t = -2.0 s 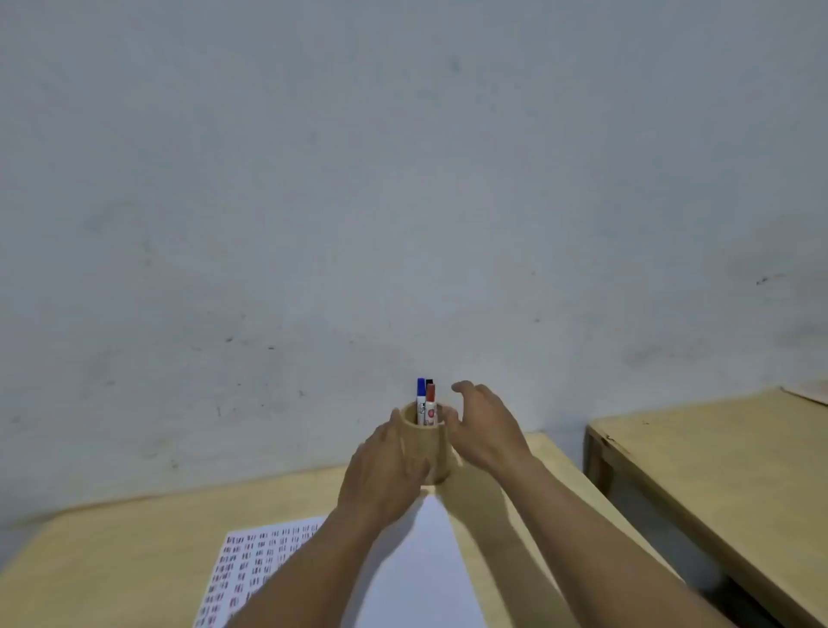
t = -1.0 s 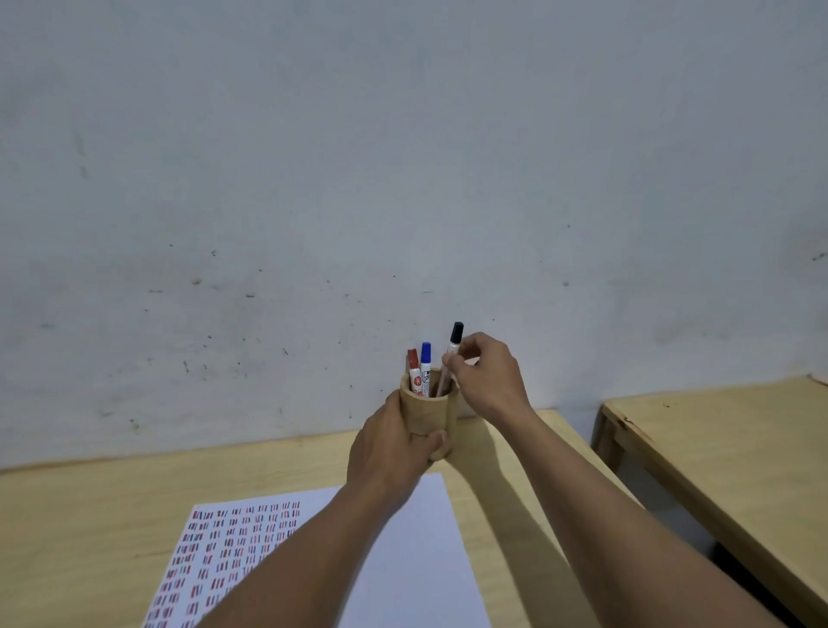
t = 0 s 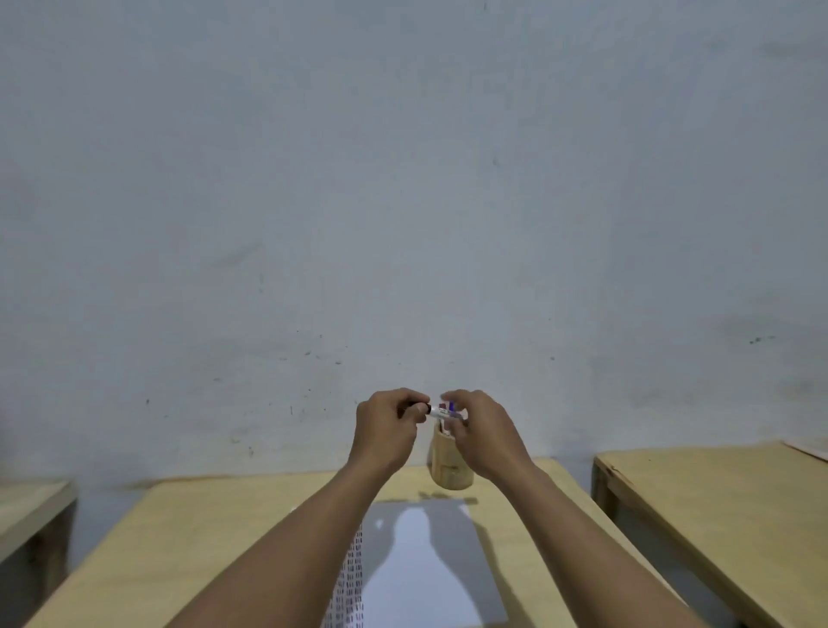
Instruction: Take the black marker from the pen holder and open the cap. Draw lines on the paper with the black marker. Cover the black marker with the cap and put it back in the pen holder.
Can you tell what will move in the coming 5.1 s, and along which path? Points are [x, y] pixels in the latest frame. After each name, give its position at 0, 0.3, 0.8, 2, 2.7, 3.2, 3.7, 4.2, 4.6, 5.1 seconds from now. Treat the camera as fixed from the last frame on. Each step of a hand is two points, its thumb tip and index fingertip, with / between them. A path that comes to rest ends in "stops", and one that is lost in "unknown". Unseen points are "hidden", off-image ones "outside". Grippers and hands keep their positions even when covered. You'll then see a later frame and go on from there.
black marker: [440, 413] [455, 419] [418, 443] [401, 477] [396, 481] [402, 478] [405, 464] [396, 469] [403, 461] [427, 450]
black marker cap: [422, 408] [411, 410] [361, 441] [271, 509] [271, 509] [271, 509] [272, 507] [318, 478] [349, 467] [375, 457]
left hand: [418, 406]/[432, 405] [404, 407]/[416, 407] [357, 432]/[363, 445] [258, 541]/[259, 515] [261, 542]/[261, 516] [261, 543]/[261, 518] [268, 510]/[278, 488] [315, 476]/[318, 473] [345, 464]/[349, 465] [369, 453]/[375, 458]
right hand: [451, 414]/[442, 398] [430, 404]/[420, 426] [386, 432]/[382, 442] [376, 490]/[382, 501] [374, 496]/[383, 516] [378, 493]/[383, 510] [382, 466]/[380, 477] [375, 468]/[373, 474] [383, 458]/[382, 464] [402, 447]/[401, 455]

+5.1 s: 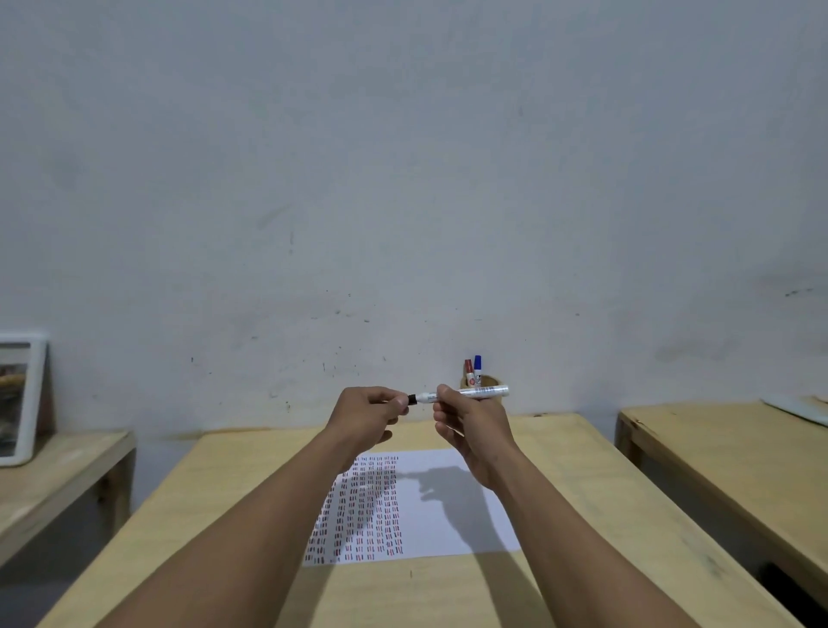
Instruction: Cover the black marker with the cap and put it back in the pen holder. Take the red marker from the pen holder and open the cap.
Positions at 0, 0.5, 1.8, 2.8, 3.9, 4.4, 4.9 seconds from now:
black marker: [459, 394] [457, 391] [495, 353] hidden hidden hidden [488, 377]
black marker cap: [410, 399] [415, 394] [501, 330] hidden hidden hidden [490, 362]
red marker: [470, 378] [470, 378] [470, 378] [474, 373] [455, 358] [467, 361] [445, 390]
red marker cap: [468, 365] [468, 365] [468, 365] [471, 362] [437, 357] [423, 362] [383, 396]
left hand: [404, 396]/[410, 401] [409, 390]/[418, 395] [488, 408]/[464, 389] [468, 422]/[474, 406] [436, 354]/[439, 351] [418, 361]/[424, 362] [364, 407]/[357, 407]
right hand: [436, 390]/[435, 398] [437, 388]/[440, 392] [496, 350]/[496, 348] [474, 368]/[481, 379] [464, 355]/[454, 348] [438, 355]/[432, 365] [415, 392]/[413, 397]

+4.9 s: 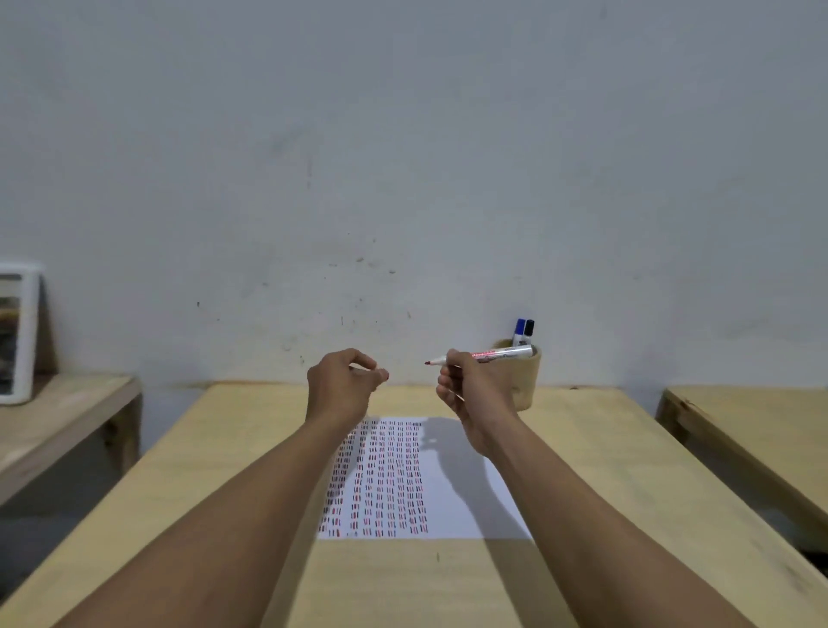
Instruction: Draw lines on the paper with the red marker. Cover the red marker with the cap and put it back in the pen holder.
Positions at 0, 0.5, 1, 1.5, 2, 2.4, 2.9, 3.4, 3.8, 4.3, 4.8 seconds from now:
red marker: [481, 356] [467, 375] [458, 393] [455, 396] [455, 396] [462, 392] [460, 380] [474, 371] [486, 363] [492, 359] [508, 337]
red marker cap: [409, 359] [367, 389] [333, 413] [333, 413] [333, 413] [333, 413] [362, 397] [398, 377] [432, 366] [451, 351] [491, 315]
left hand: [387, 369]/[378, 369] [328, 409]/[335, 400] [321, 435]/[318, 415] [322, 437]/[318, 416] [322, 437]/[318, 417] [320, 437]/[315, 423] [332, 414]/[337, 406] [395, 371]/[400, 371] [425, 362]/[433, 365] [445, 347]/[453, 350] [466, 314]/[482, 310]
right hand: [447, 356]/[444, 362] [436, 383]/[432, 386] [434, 404]/[438, 420] [434, 411]/[438, 427] [433, 414]/[441, 429] [437, 405]/[438, 420] [441, 378]/[436, 388] [451, 364]/[448, 372] [462, 354]/[459, 363] [474, 347]/[487, 352] [511, 343]/[507, 348]

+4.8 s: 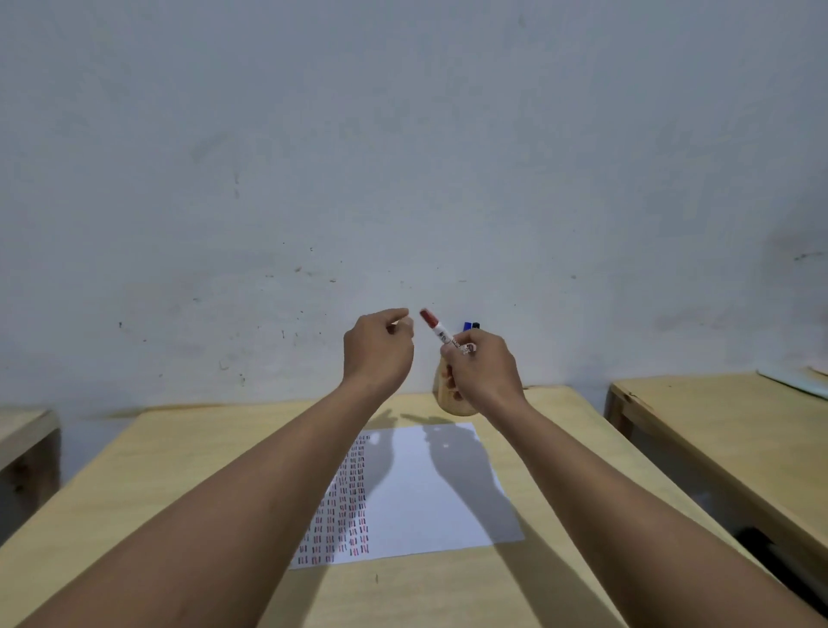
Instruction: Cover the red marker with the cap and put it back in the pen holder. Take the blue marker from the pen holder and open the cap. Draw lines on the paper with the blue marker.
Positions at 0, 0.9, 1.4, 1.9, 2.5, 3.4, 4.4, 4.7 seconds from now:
red marker cap: [428, 317] [456, 333] stops
blue marker: [467, 329] [467, 329] [467, 329] [462, 347] [472, 326] [446, 329] [405, 379] [404, 381]
blue marker cap: [467, 326] [467, 326] [467, 326] [462, 338] [478, 300] [401, 323] [296, 412] [270, 434]
left hand: [403, 318]/[419, 313] [464, 354]/[457, 364] [467, 382]/[452, 365] [458, 382]/[451, 362] [454, 381]/[448, 362] [394, 318]/[404, 316] [272, 427]/[283, 422] [263, 438]/[261, 417]
right hand: [451, 346]/[448, 350] [467, 348]/[463, 356] [464, 339]/[467, 337] [459, 348]/[467, 330] [474, 311]/[475, 316] [434, 332]/[437, 351] [367, 384]/[366, 394] [368, 392]/[367, 399]

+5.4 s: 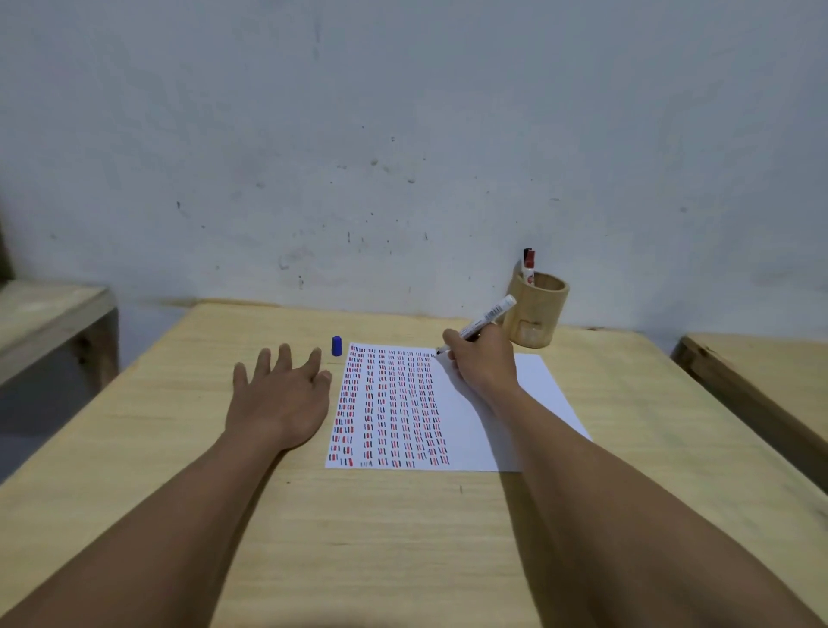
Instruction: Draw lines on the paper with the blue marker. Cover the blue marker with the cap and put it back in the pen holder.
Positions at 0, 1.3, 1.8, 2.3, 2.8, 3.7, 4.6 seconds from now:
blue marker: [479, 324] [498, 309] [490, 310] [526, 287] [535, 281] [554, 255] [546, 274]
blue marker cap: [336, 346] [336, 347] [382, 309] [454, 289] [477, 277] [546, 225] [549, 259]
left hand: [321, 368]/[314, 342] [327, 350]/[339, 322] [377, 308]/[386, 298] [447, 288]/[450, 283] [467, 275]/[471, 276] [514, 224]/[515, 235] [537, 314]/[526, 294]
right hand: [449, 337]/[452, 353] [464, 310]/[464, 323] [463, 307]/[456, 315] [494, 278]/[486, 289] [506, 269]/[502, 281] [552, 255]/[548, 264] [556, 276]/[552, 286]

